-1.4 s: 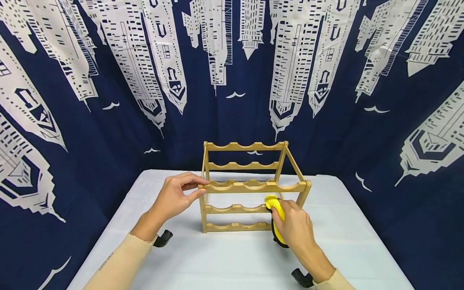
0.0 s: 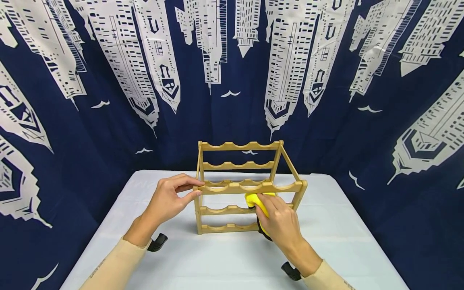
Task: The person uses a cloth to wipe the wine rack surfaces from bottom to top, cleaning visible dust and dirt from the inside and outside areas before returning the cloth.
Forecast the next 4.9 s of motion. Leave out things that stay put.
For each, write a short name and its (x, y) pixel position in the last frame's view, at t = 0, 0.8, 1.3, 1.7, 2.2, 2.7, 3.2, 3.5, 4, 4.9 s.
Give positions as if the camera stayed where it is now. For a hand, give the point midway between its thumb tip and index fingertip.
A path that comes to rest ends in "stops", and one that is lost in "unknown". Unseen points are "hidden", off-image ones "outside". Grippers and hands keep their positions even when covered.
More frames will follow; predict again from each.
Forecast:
yellow and black cleaning cloth: (261, 211) (233, 216) (216, 215) (210, 220) (210, 221) (214, 212) (205, 208) (218, 207) (252, 206) (297, 203)
right hand: (262, 201) (234, 204) (216, 209) (211, 203) (212, 202) (218, 200) (208, 196) (223, 195) (259, 190) (306, 186)

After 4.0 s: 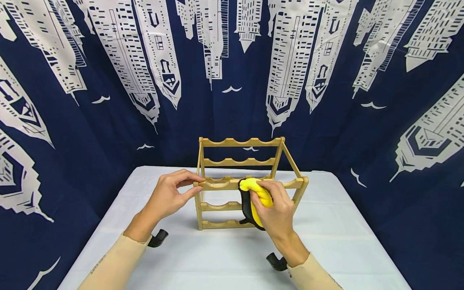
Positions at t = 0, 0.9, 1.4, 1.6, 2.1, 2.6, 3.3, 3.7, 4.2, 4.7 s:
yellow and black cleaning cloth: (253, 203) (298, 201) (290, 197) (286, 197) (280, 198) (258, 198) (239, 196) (234, 192) (210, 200) (228, 197)
right hand: (260, 187) (308, 183) (300, 178) (294, 178) (285, 178) (261, 179) (237, 176) (230, 173) (210, 183) (226, 181)

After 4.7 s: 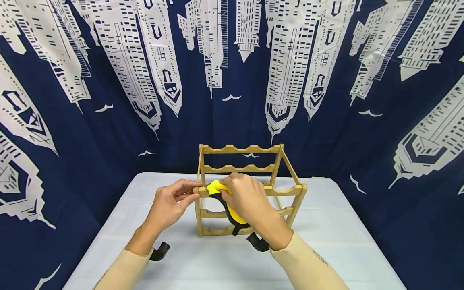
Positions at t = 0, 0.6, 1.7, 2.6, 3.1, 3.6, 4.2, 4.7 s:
wooden wine rack: (244, 189) (244, 189) (244, 189) (244, 188) (237, 191) (227, 191) stops
yellow and black cleaning cloth: (228, 203) (260, 199) (301, 198) (322, 198) (325, 202) (314, 210) (291, 222) (270, 231)
left hand: (206, 191) (205, 192) (240, 189) (277, 190) (261, 193) (239, 195) (226, 195) (226, 196)
right hand: (225, 187) (262, 180) (307, 177) (334, 177) (336, 182) (323, 190) (296, 204) (275, 215)

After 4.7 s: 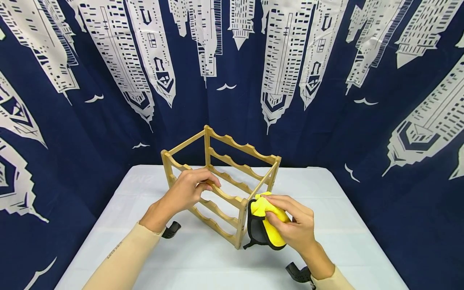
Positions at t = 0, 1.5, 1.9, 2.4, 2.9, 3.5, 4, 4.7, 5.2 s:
wooden wine rack: (222, 184) (222, 184) (222, 184) (222, 184) (222, 184) (222, 184) (220, 184) (228, 185) (243, 183)
yellow and black cleaning cloth: (266, 221) (240, 238) (239, 250) (239, 245) (241, 227) (261, 230) (275, 224) (267, 227) (245, 229)
left hand: (221, 187) (240, 199) (241, 200) (241, 200) (240, 197) (252, 200) (252, 201) (242, 209) (237, 208)
right hand: (270, 206) (245, 229) (245, 241) (247, 235) (250, 214) (272, 221) (282, 214) (268, 218) (250, 219)

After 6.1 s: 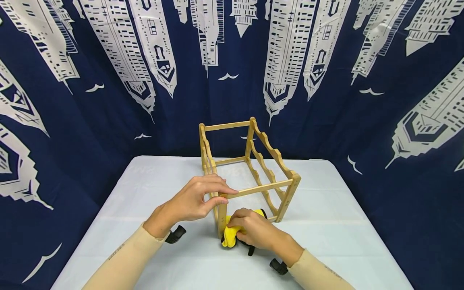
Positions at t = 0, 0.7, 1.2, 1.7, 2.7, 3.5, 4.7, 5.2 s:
yellow and black cleaning cloth: (238, 230) (240, 229) (256, 224) (252, 226) (259, 212) (239, 195) (243, 195) (272, 189)
left hand: (236, 198) (235, 197) (235, 197) (235, 197) (230, 197) (224, 195) stops
right hand: (236, 229) (241, 227) (261, 223) (256, 224) (263, 207) (243, 192) (246, 193) (276, 187)

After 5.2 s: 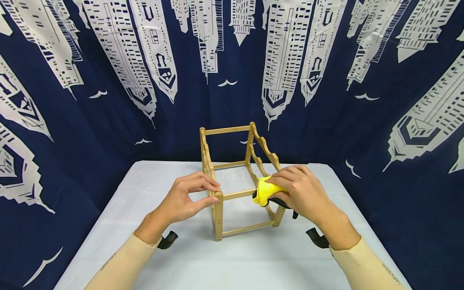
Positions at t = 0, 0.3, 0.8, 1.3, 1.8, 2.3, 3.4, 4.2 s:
wooden wine rack: (241, 178) (241, 178) (241, 178) (241, 178) (241, 178) (241, 178) (226, 179) (225, 179)
yellow and black cleaning cloth: (270, 192) (275, 191) (270, 193) (245, 197) (234, 200) (250, 196) (279, 206) (266, 231)
left hand: (224, 198) (223, 198) (223, 197) (223, 197) (222, 198) (222, 199) (196, 191) (200, 193)
right hand: (274, 190) (279, 188) (275, 188) (245, 195) (235, 197) (252, 193) (284, 195) (270, 222)

